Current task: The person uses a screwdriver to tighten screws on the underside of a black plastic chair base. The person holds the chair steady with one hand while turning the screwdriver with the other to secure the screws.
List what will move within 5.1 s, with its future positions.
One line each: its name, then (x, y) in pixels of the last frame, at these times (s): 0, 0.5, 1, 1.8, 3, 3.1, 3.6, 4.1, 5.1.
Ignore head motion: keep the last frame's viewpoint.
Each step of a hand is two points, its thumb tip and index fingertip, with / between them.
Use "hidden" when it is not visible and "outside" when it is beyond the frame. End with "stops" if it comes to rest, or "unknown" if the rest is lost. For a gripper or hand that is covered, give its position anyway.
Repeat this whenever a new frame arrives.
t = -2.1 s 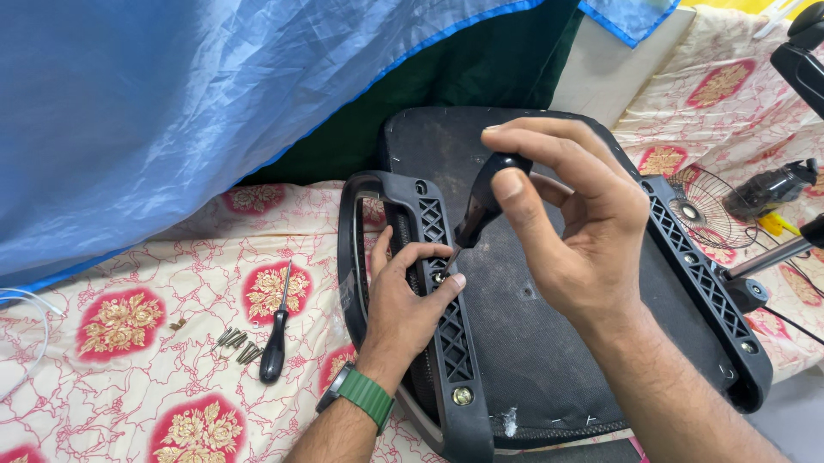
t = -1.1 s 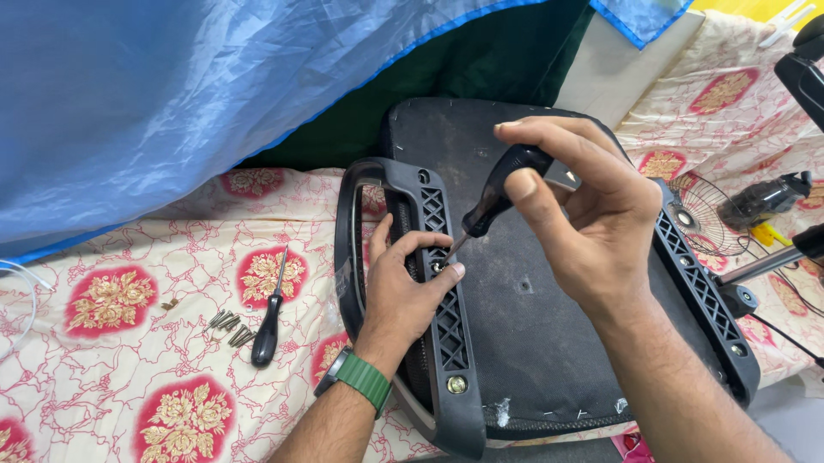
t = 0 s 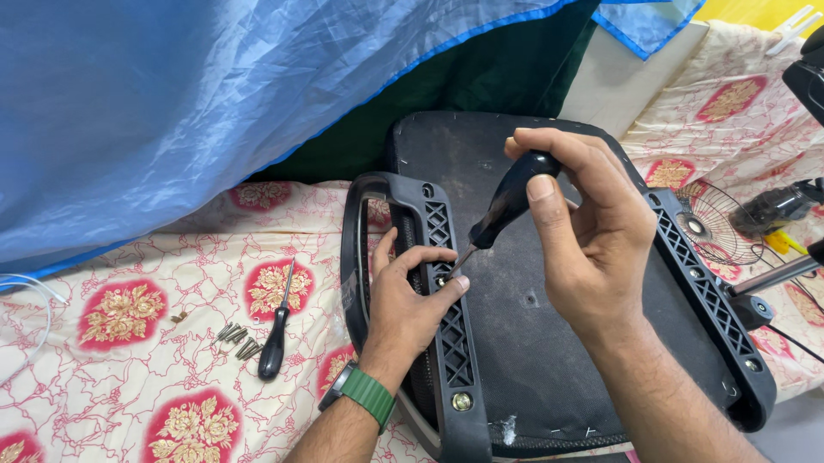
right hand: (530, 177)/(524, 135) (516, 189)/(509, 131) (513, 184)/(522, 115) (520, 174)/(517, 113) (532, 186)/(528, 141) (502, 187)/(522, 144) (492, 185)/(511, 147) (494, 194)/(509, 154) (508, 180)/(519, 139)

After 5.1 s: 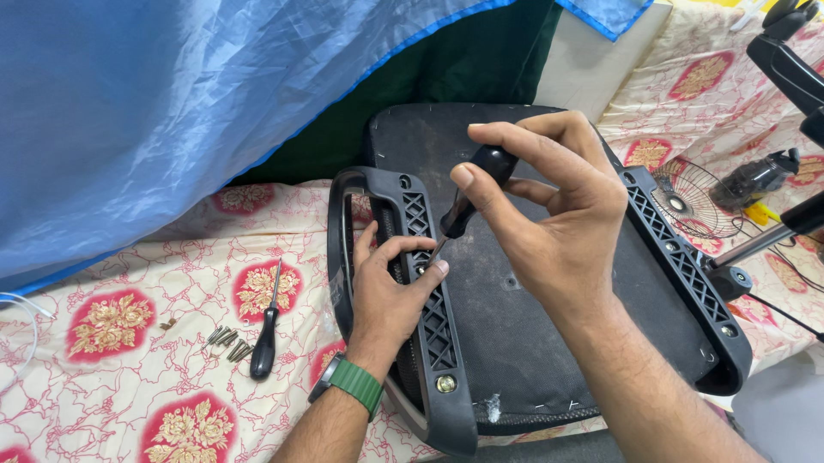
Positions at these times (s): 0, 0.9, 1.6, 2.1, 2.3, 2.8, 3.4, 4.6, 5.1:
large black-handled screwdriver: (463, 208) (458, 204) (448, 197) (455, 211) (455, 210) (457, 211) (454, 209) (445, 200) (448, 206)
left hand: (443, 268)/(430, 248) (442, 267)/(429, 248) (446, 267)/(424, 245) (439, 276)/(426, 262) (439, 277)/(427, 261) (438, 281)/(426, 264) (436, 263)/(435, 243) (434, 254)/(431, 241) (438, 262)/(430, 251)
right hand: (466, 168)/(474, 129) (466, 152)/(471, 115) (456, 157)/(458, 106) (456, 180)/(461, 137) (483, 185)/(475, 134) (487, 186)/(478, 142) (468, 190)/(472, 138) (439, 194)/(462, 127) (444, 189)/(477, 113)

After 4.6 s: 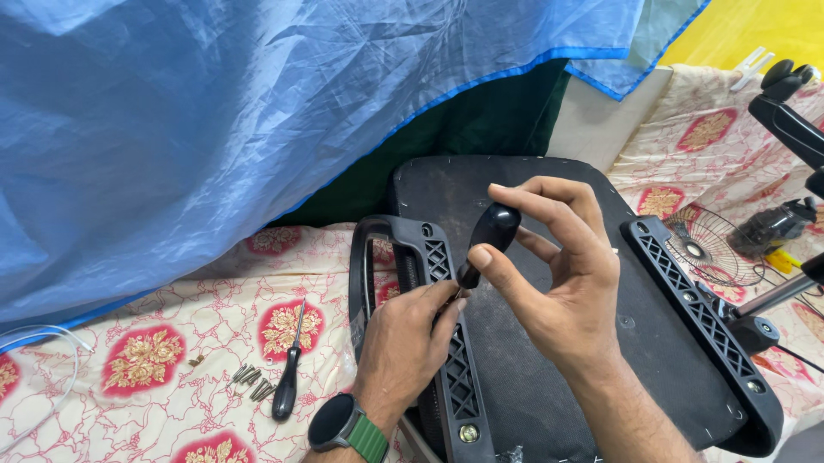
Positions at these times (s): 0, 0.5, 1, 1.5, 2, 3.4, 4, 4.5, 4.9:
left hand: (460, 302)/(457, 289) (463, 310)/(455, 298) (459, 304)/(457, 288) (458, 304)/(448, 295) (456, 310)/(451, 297) (452, 313)/(448, 297) (456, 328)/(440, 285) (452, 327)/(444, 312) (452, 328)/(442, 308)
right hand: (474, 251)/(496, 192) (477, 245)/(509, 178) (458, 258)/(487, 203) (455, 293)/(464, 280) (459, 298)/(462, 255) (460, 297)/(464, 263) (453, 286)/(462, 242) (458, 292)/(463, 257) (458, 296)/(452, 260)

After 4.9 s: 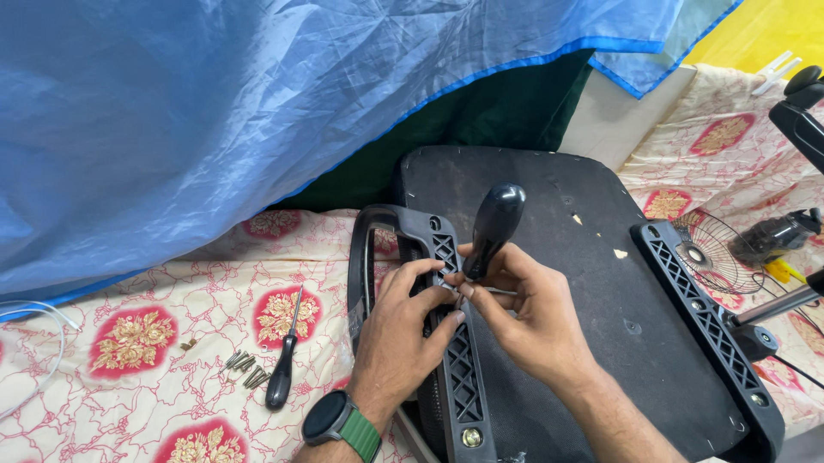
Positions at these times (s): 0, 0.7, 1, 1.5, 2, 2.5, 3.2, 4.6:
large black-handled screwdriver: (484, 252) (502, 252) (510, 253) (513, 252) (505, 256) (502, 255) (512, 249) (511, 251)
left hand: (461, 319)/(451, 298) (486, 326)/(417, 268) (488, 329)/(418, 270) (468, 318)/(440, 274) (468, 319)/(459, 300) (469, 317)/(456, 301) (466, 310)/(463, 297) (476, 305)/(466, 294)
right hand: (469, 287)/(464, 249) (471, 280)/(477, 260) (478, 283)/(483, 261) (482, 278)/(488, 254) (480, 288)/(486, 228) (471, 288)/(476, 243) (473, 286)/(486, 258) (487, 257)/(507, 214)

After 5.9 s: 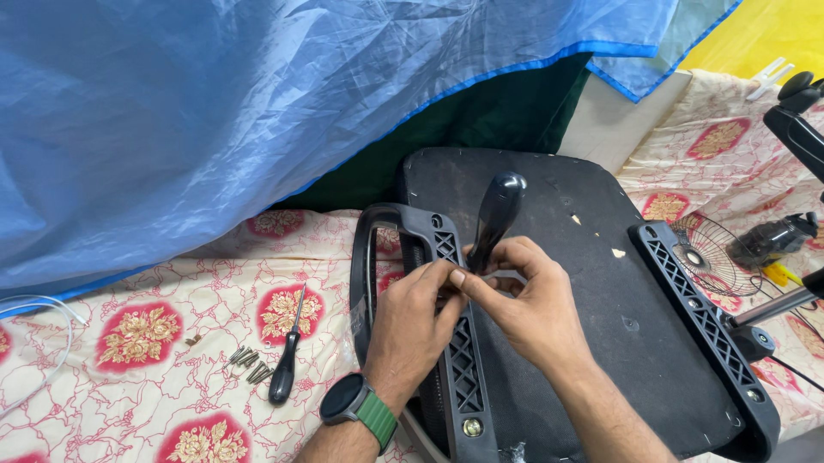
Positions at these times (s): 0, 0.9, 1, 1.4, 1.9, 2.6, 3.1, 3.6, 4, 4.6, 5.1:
large black-handled screwdriver: (485, 242) (497, 245) (498, 249) (494, 247) (499, 249) (509, 259) (517, 251) (582, 264) (581, 277) (573, 284) (573, 280)
left hand: (464, 289)/(459, 278) (463, 299)/(460, 289) (464, 299)/(459, 290) (464, 299)/(462, 281) (469, 300)/(463, 288) (470, 307)/(463, 293) (490, 328)/(420, 266) (480, 313)/(425, 275) (485, 308)/(426, 269) (464, 287)/(405, 264) (455, 300)/(423, 311)
right hand: (459, 277)/(469, 261) (472, 281)/(471, 252) (468, 284)/(472, 251) (472, 283)/(472, 234) (471, 282)/(482, 242) (470, 290)/(479, 272) (479, 284)/(480, 240) (529, 272)/(540, 243) (527, 284)/(538, 255) stops

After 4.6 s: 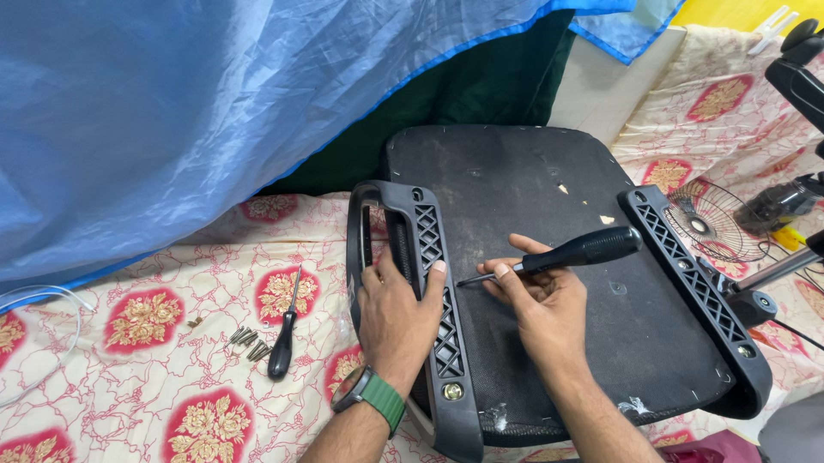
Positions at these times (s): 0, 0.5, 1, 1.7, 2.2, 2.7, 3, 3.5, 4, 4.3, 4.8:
large black-handled screwdriver: (551, 260) (550, 255) (537, 247) (533, 222) (521, 228) (519, 254) (527, 250) (522, 255) (507, 276) (501, 287) (491, 306)
left hand: (443, 267)/(388, 248) (435, 280)/(411, 294) (439, 287)/(401, 299) (422, 281)/(394, 288) (429, 281)/(404, 296) (431, 278)/(403, 293) (426, 273)/(409, 292) (442, 303)/(437, 313) (442, 291)/(414, 316) (440, 291)/(418, 324) (443, 294)/(416, 326)
right hand: (502, 268)/(514, 241) (500, 263)/(515, 235) (495, 255)/(504, 235) (500, 240)/(498, 221) (495, 245)/(487, 236) (490, 261)/(488, 262) (529, 232)/(499, 251) (491, 266)/(497, 274) (464, 303)/(472, 290) (460, 314)/(466, 298) (451, 346)/(456, 321)

